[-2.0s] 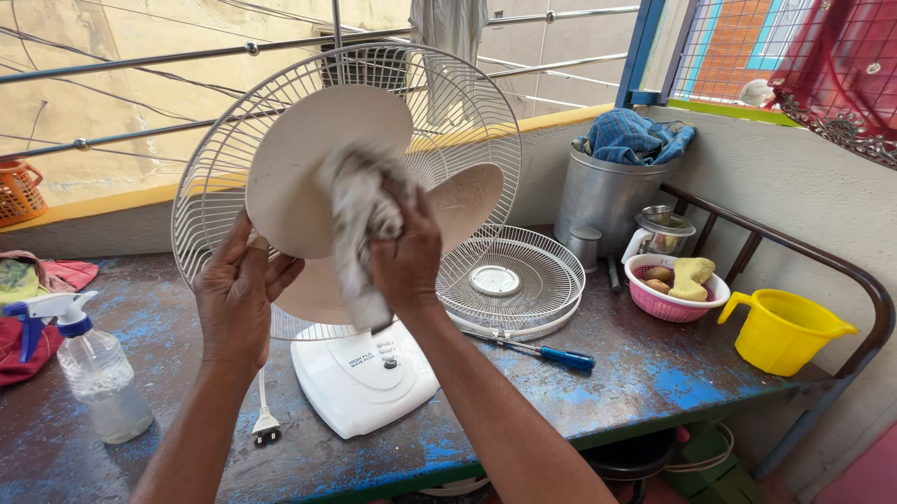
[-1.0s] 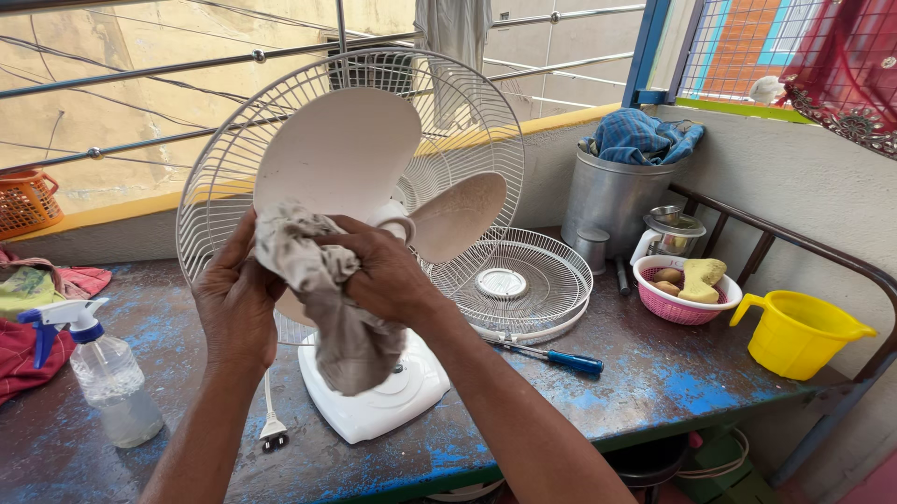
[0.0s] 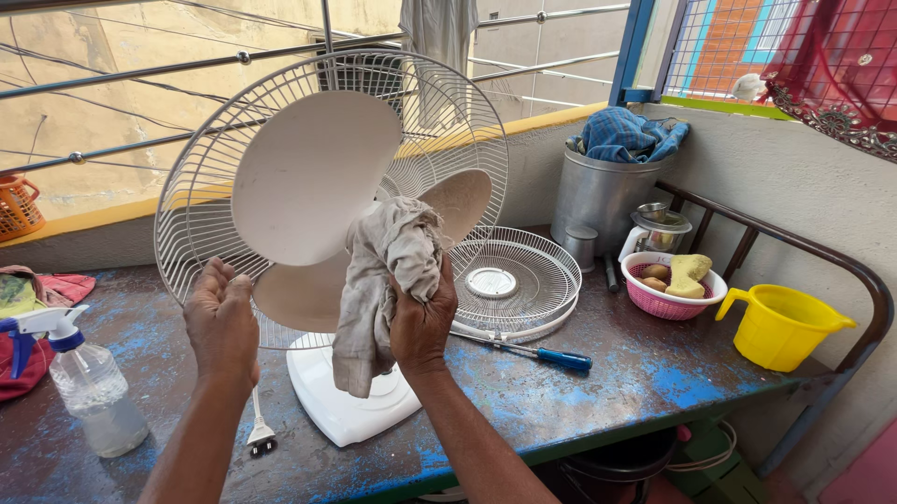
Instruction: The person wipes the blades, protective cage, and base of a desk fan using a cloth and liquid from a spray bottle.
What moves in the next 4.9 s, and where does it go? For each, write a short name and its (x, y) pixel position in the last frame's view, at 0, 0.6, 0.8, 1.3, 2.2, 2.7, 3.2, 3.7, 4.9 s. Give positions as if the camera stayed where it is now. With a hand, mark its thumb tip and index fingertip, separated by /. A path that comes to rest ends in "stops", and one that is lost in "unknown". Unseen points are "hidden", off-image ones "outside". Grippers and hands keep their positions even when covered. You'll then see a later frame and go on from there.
gray cleaning cloth: (381, 276) (377, 284) (378, 290) (344, 290) (294, 186) (284, 212) (265, 188) (232, 205) (287, 164)
three-blade fan propeller: (367, 227) (370, 223) (370, 233) (373, 232) (360, 218) (361, 220) (360, 226) (357, 228) (346, 225)
left hand: (243, 279)/(240, 266) (256, 230)/(239, 194) (244, 266)/(213, 231) (225, 265)/(217, 241) (200, 251)/(197, 240) (195, 236)/(192, 220) (197, 228)/(199, 214) (198, 221)/(199, 208) (190, 236)/(212, 228)
right hand: (393, 268)/(403, 249) (393, 281)/(403, 259) (389, 285)/(401, 264) (358, 308)/(353, 277) (296, 214)/(335, 152) (286, 172)/(297, 176) (276, 178)/(271, 159) (258, 194)/(238, 179) (304, 164)/(301, 123)

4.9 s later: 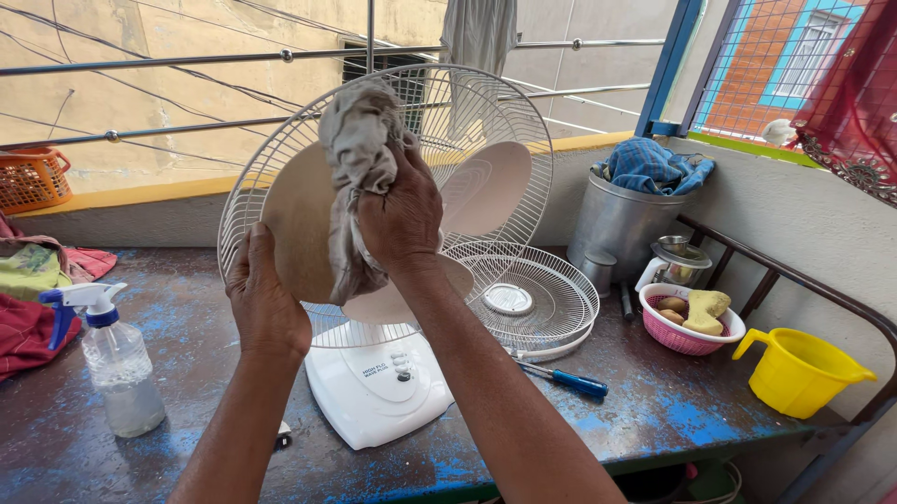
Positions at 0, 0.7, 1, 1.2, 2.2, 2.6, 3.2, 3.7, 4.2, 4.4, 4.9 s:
gray cleaning cloth: (359, 168) (353, 171) (317, 305) (355, 211) (354, 295) (294, 247) (307, 279) (306, 276) (309, 271) (395, 229) (400, 254)
left hand: (255, 229)/(273, 223) (215, 226)/(278, 206) (205, 226)/(275, 200) (235, 225)/(270, 198) (261, 217)/(309, 215) (250, 212)/(299, 198) (268, 214)/(310, 213) (266, 215)/(314, 210) (268, 211)/(318, 205) (271, 207)/(312, 212) (288, 212)/(316, 206)
right hand: (375, 169)/(376, 129) (359, 180)/(362, 148) (328, 288)/(307, 253) (369, 229)/(356, 200) (366, 273)/(339, 242) (328, 260)/(309, 226) (324, 302)/(308, 274) (327, 299)/(312, 271) (334, 296)/(321, 269) (411, 247)/(411, 212) (410, 238)/(411, 238)

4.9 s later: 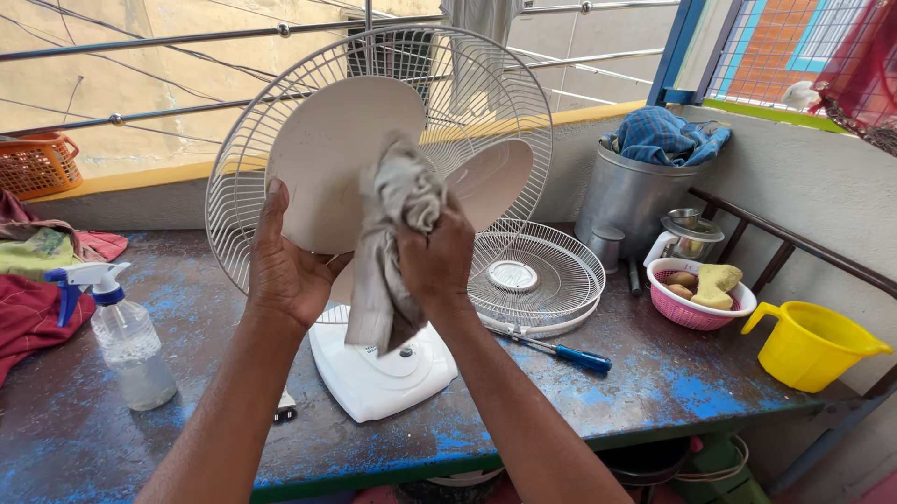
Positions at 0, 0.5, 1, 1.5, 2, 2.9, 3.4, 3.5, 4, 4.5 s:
gray cleaning cloth: (392, 231) (407, 182) (310, 209) (322, 186) (278, 181) (317, 205) (375, 184) (413, 155) (370, 245) (392, 237)
left hand: (274, 188)/(307, 184) (263, 187)/(306, 184) (257, 202)/(293, 182) (306, 207)/(298, 175) (294, 192)/(294, 178) (297, 195)/(298, 158) (306, 191)/(306, 145) (303, 186)/(286, 150) (316, 209)/(320, 176) (321, 206)/(327, 190)
right hand: (402, 215)/(404, 215) (423, 185)/(422, 159) (323, 221)/(321, 187) (304, 228)/(329, 170) (306, 190)/(304, 154) (329, 198)/(327, 177) (393, 162)/(387, 159) (428, 136)/(425, 137) (378, 222)/(377, 202) (400, 219)/(393, 200)

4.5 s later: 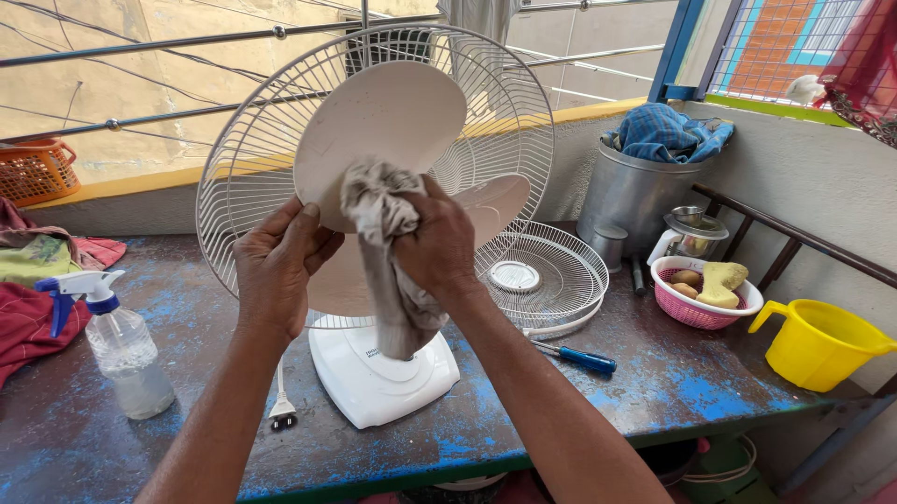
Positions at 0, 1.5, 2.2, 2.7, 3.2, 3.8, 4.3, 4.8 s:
gray cleaning cloth: (385, 241) (340, 238) (401, 282) (358, 290) (322, 253) (336, 191) (370, 191) (369, 198)
three-blade fan propeller: (395, 210) (396, 216) (384, 219) (391, 220) (398, 218) (397, 215) (391, 215) (387, 227)
left hand: (311, 210)/(317, 193) (283, 196)/(306, 209) (297, 216)/(305, 196) (254, 219)/(235, 184) (246, 234)/(245, 223) (246, 241)/(243, 223) (235, 232)/(239, 212) (229, 229)/(246, 200)
right hand: (393, 222)/(386, 202) (349, 249)/(358, 224) (410, 276)/(408, 257) (371, 305)/(363, 265) (325, 273)/(331, 234) (342, 213)/(352, 162) (368, 195)/(385, 158) (380, 196)/(382, 161)

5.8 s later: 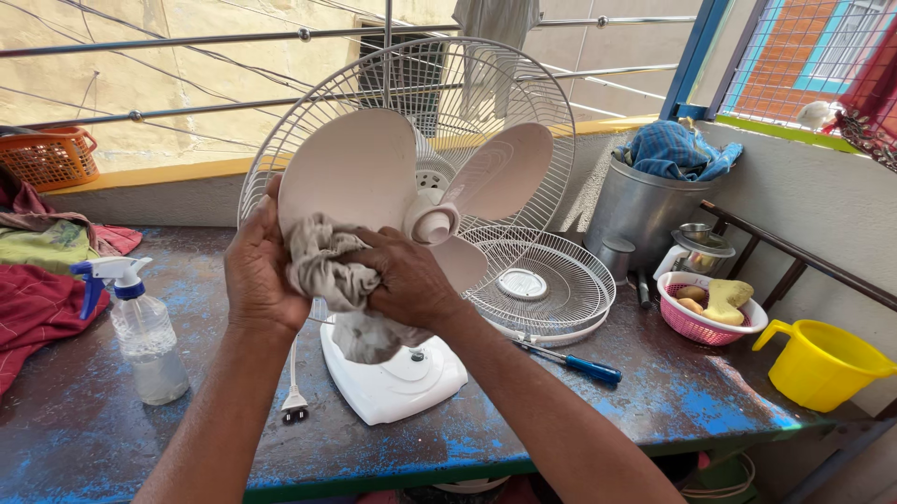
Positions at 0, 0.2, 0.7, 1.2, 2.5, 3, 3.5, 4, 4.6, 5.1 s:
gray cleaning cloth: (336, 276) (395, 228) (388, 271) (360, 297) (396, 267) (399, 287) (410, 295) (402, 252) (390, 269) (404, 329)
left hand: (268, 204)/(284, 181) (282, 203)/(286, 179) (279, 197)/(302, 188) (276, 198)/(310, 195) (279, 205)/(330, 193) (308, 212)/(329, 204) (354, 230)/(353, 218) (373, 243)/(375, 231) (365, 239)/(371, 229) (375, 244)/(382, 236)
right hand: (356, 291)/(338, 266) (409, 231)/(396, 208) (406, 251)/(383, 229) (381, 281)/(348, 267) (422, 254)/(393, 241) (430, 288)/(412, 273) (435, 291)/(417, 258) (409, 270)/(405, 246) (415, 296)/(398, 260) (421, 324)/(400, 298)

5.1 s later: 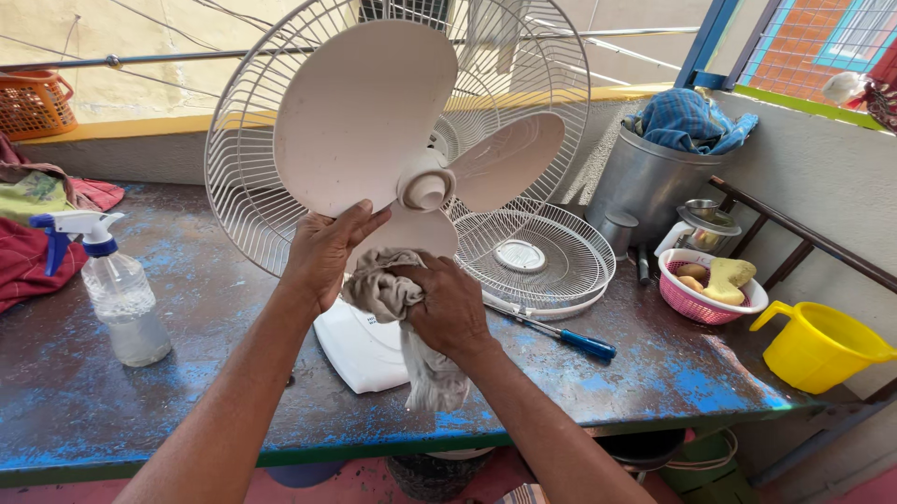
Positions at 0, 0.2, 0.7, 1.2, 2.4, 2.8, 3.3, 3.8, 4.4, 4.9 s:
gray cleaning cloth: (394, 301) (401, 238) (389, 244) (405, 243) (320, 278) (368, 248) (399, 277) (360, 330) (404, 321) (460, 320)
left hand: (363, 207)/(372, 199) (367, 190)/(371, 215) (385, 183)/(368, 188) (349, 197)/(325, 178) (283, 212)/(285, 192) (318, 235)/(274, 203) (330, 306)/(325, 283) (316, 339)/(315, 327) (362, 325)/(362, 312) (365, 320)/(365, 312)
right hand: (413, 297)/(391, 268) (412, 261)/(416, 217) (392, 268)/(401, 239) (415, 258)/(424, 223) (335, 299)/(331, 268) (377, 273)/(380, 242) (406, 297)/(415, 263) (342, 376)/(339, 350) (396, 342)/(402, 319) (450, 333)/(456, 315)

